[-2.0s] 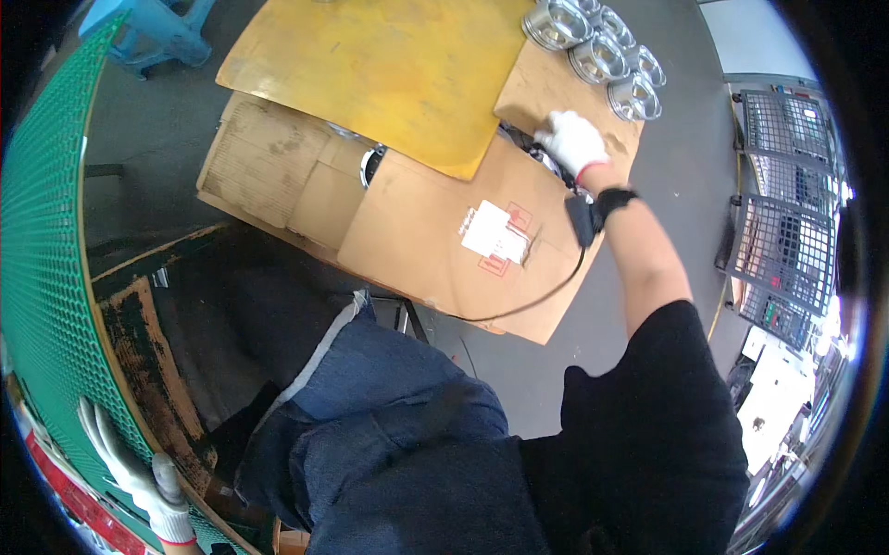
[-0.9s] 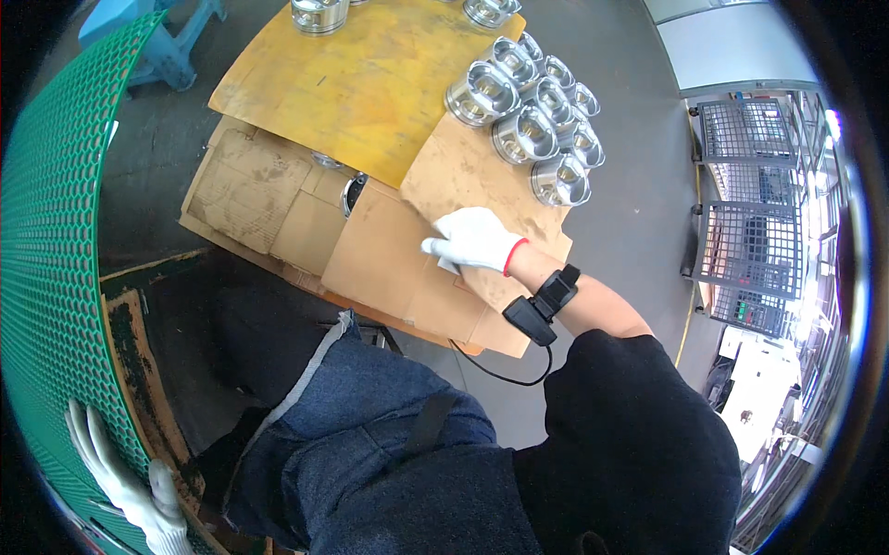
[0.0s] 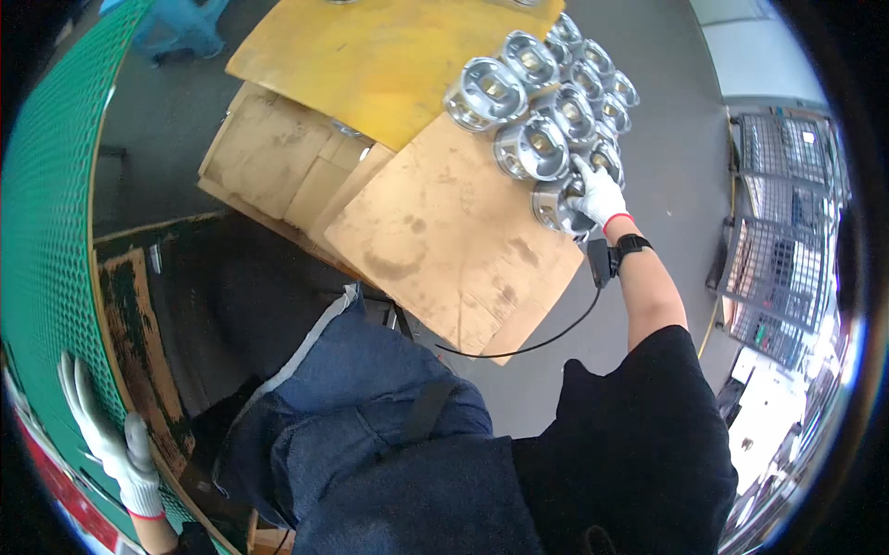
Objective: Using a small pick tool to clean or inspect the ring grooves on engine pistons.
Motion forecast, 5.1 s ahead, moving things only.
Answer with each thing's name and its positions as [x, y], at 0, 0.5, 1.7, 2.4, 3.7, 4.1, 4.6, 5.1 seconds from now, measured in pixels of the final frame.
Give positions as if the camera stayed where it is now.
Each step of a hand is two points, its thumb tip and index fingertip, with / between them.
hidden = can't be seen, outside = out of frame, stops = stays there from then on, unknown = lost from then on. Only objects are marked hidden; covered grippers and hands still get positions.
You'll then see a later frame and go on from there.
silver engine piston: [560, 204] [535, 259] [147, 534] [175, 549] outside [183, 522] [187, 548] [186, 529]
silver engine piston: [601, 160] [559, 214] [114, 532] stops
small metal pick tool: hidden [90, 480] [82, 381] hidden hidden [202, 433] [147, 459] [226, 480]
left hand: [131, 411]/[71, 361] [132, 392]/[71, 354] outside outside/[133, 553] outside [214, 548]/[185, 543] [178, 543]/[143, 538] [170, 528]/[130, 508]
right hand: [576, 195]/[575, 163] [557, 242]/[546, 213] [69, 447]/[53, 432] [149, 541]/[142, 523] [154, 497]/[152, 485] [187, 517]/[209, 497] [155, 526]/[170, 508] [207, 530]/[202, 518]

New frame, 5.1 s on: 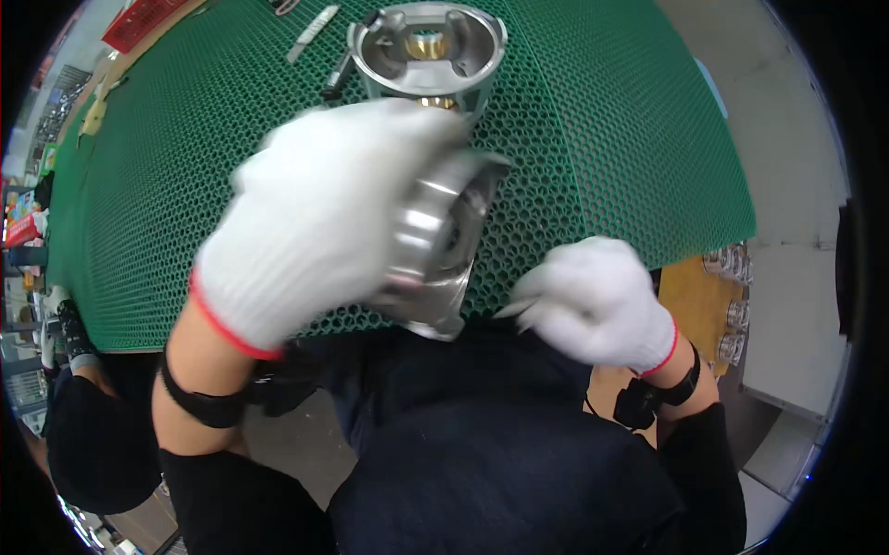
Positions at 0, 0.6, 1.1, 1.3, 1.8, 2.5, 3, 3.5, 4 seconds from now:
silver engine piston: [438, 243] [99, 228] stops
silver engine piston: [426, 58] [426, 58] [337, 140] [296, 250] [319, 261] [452, 269] [429, 230] [301, 189] [460, 259]
small metal pick tool: [511, 309] [573, 216] [572, 220] [562, 220] [534, 219] [476, 220] [473, 315] [490, 277] [509, 230]
left hand: [393, 196]/[422, 124] [166, 196]/[140, 145] [310, 197]/[298, 149] [296, 288]/[275, 263] [317, 312]/[292, 283] [429, 240]/[439, 176] [406, 155]/[439, 99] [306, 274]/[209, 201] [418, 231]/[444, 152]
right hand: [530, 309]/[540, 301] [572, 219]/[582, 218] [572, 223]/[580, 211] [593, 215]/[594, 206] [594, 211]/[594, 205] [492, 243]/[491, 257] [506, 308]/[542, 298] [503, 332]/[489, 338] [531, 236]/[513, 267]

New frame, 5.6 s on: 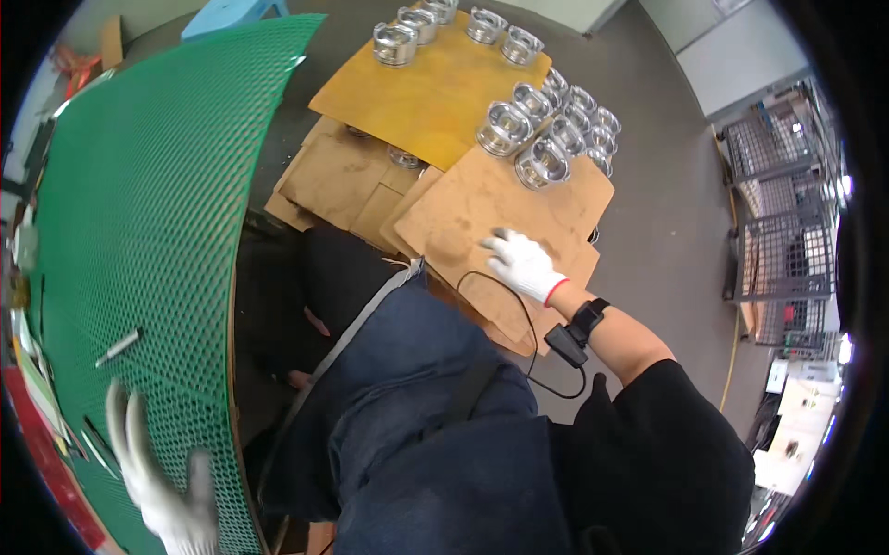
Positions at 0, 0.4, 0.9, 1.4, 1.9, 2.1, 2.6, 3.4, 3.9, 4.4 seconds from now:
silver engine piston: [542, 164] [546, 175] [555, 186] [546, 208] [461, 322] [234, 429] [166, 422] [251, 513] [215, 530] [218, 529]
silver engine piston: [564, 136] [568, 143] [575, 151] [562, 169] [310, 263] [113, 440] [107, 465] stops
small metal pick tool: [119, 347] [119, 347] [119, 347] [119, 347] [119, 347] [119, 347] [119, 347] [158, 447] [172, 448] [208, 515]
green perforated mat: [146, 264] [158, 184] [111, 242] [139, 269] [178, 443] stops
left hand: [191, 453]/[122, 406] [229, 236]/[214, 171] [185, 261]/[168, 243] [248, 208]/[229, 175] [320, 498]/[281, 469] outside/[256, 552] outside [274, 535]/[259, 531] outside/[223, 554] [212, 534]/[170, 526]
right hand: [485, 256]/[478, 238] [561, 178]/[563, 149] [566, 183]/[559, 152] [556, 195]/[554, 177] [411, 299]/[381, 297] [164, 427]/[156, 451] [76, 369]/[55, 360] [159, 421]/[159, 410] [158, 415]/[164, 408] [214, 501]/[204, 505]

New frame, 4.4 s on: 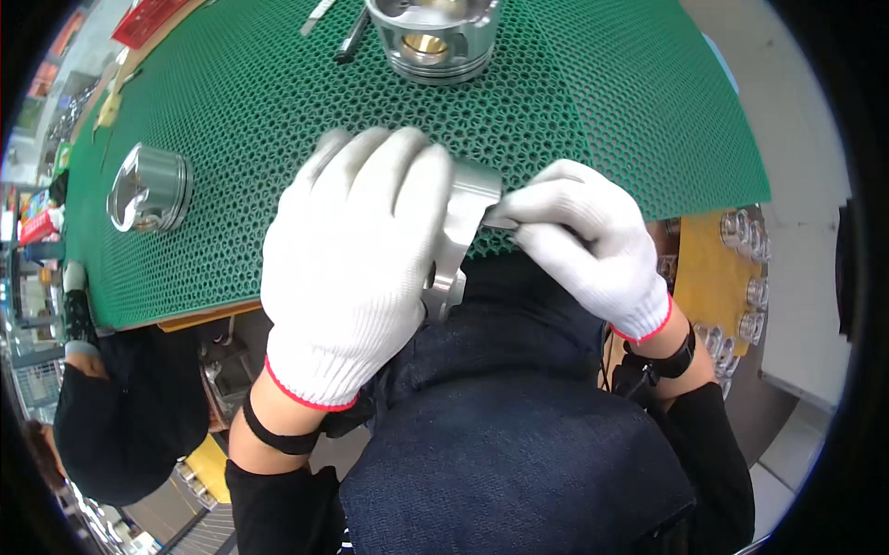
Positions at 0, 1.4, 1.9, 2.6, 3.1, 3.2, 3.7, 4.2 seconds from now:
silver engine piston: [456, 236] [343, 175] [438, 187] [448, 258] [134, 264] [127, 265] stops
silver engine piston: [435, 35] [435, 35] [435, 35] [435, 35] [435, 35] [435, 35] [388, 124] [395, 312]
small metal pick tool: [497, 222] hidden [493, 145] [476, 300] [568, 239] [564, 238] [563, 249] [582, 229]
left hand: [415, 219]/[432, 145] [304, 237]/[245, 185] [408, 158]/[430, 89] [440, 155]/[449, 123] [135, 266]/[117, 253] [131, 278]/[106, 268] [411, 186]/[362, 109] [388, 349]/[381, 328]
right hand: [522, 230]/[504, 213] [568, 262]/[546, 291] [505, 155]/[499, 194] [498, 309]/[515, 290] [573, 249]/[584, 250] [570, 245]/[581, 245] [569, 253]/[581, 245] [580, 238]/[588, 230]

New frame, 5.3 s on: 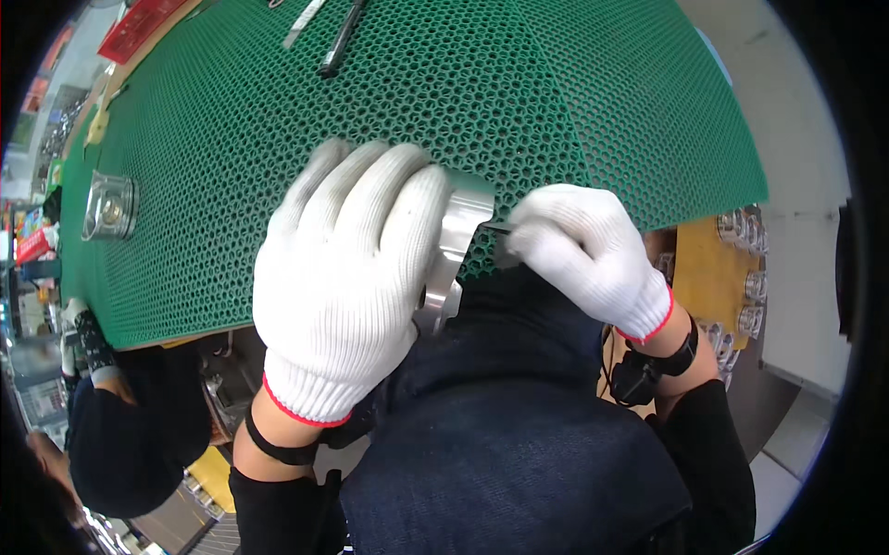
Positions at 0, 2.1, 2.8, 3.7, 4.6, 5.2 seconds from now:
silver engine piston: [451, 250] [352, 163] [484, 205] [269, 191] [109, 285] hidden
small metal pick tool: [496, 228] [582, 235] [501, 229] [523, 49] [527, 32] [527, 32]
left hand: [435, 246]/[440, 175] [296, 208]/[265, 150] [470, 181]/[477, 111] [276, 367]/[247, 278] [100, 273]/[85, 255] [413, 210]/[428, 130]
right hand: [511, 243]/[503, 246] [587, 251]/[556, 240] [514, 237]/[520, 233] [558, 120]/[526, 78] [603, 171]/[598, 135] [616, 394]/[622, 390]

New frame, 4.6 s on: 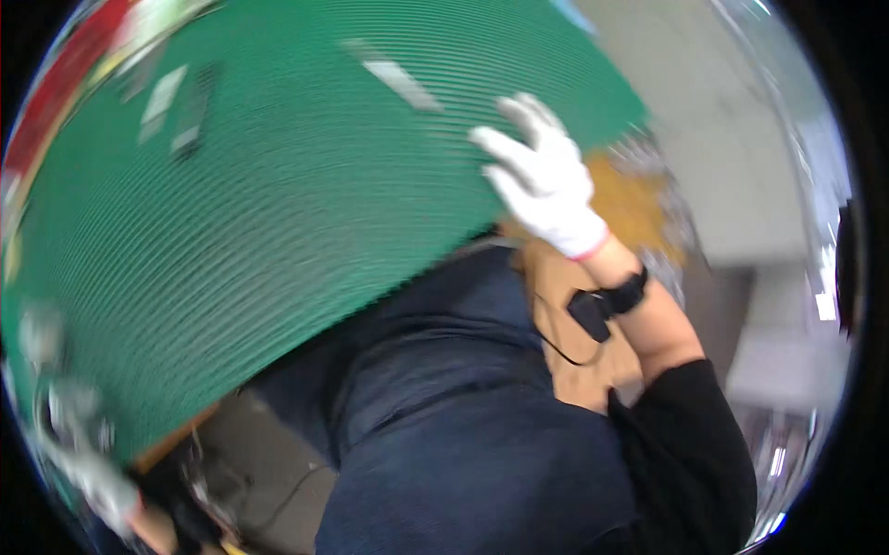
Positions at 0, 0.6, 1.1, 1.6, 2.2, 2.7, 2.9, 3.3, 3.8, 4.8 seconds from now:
silver engine piston: [76, 413] hidden hidden hidden [29, 320] stops
silver engine piston: hidden [633, 273] [624, 279] [625, 292] [602, 349] [329, 136] [277, 113] [246, 105] [221, 272] [195, 278]
silver engine piston: hidden [660, 274] [656, 275] [651, 287] [626, 276] [311, 6] [265, 13] [299, 27] stops
small metal pick tool: [396, 78] [396, 78] [396, 78] [396, 78] [396, 78] [396, 78] [396, 78] [407, 24] [463, 45] hidden
left hand: [65, 403]/[45, 388] [339, 264]/[333, 184] [482, 224]/[499, 160] [441, 217]/[501, 163] [514, 281]/[560, 223] [207, 425]/[175, 387] [204, 427]/[182, 397] [282, 225]/[271, 134] [210, 304]/[194, 276] [180, 273]/[134, 230]
right hand: [502, 169]/[490, 139] [577, 355]/[581, 349] [635, 273]/[647, 260] [635, 288]/[640, 276] [626, 329]/[621, 299] [325, 78]/[299, 43] [271, 45]/[247, 10] [435, 50]/[417, 32] [480, 79]/[456, 50] [424, 202]/[382, 190]

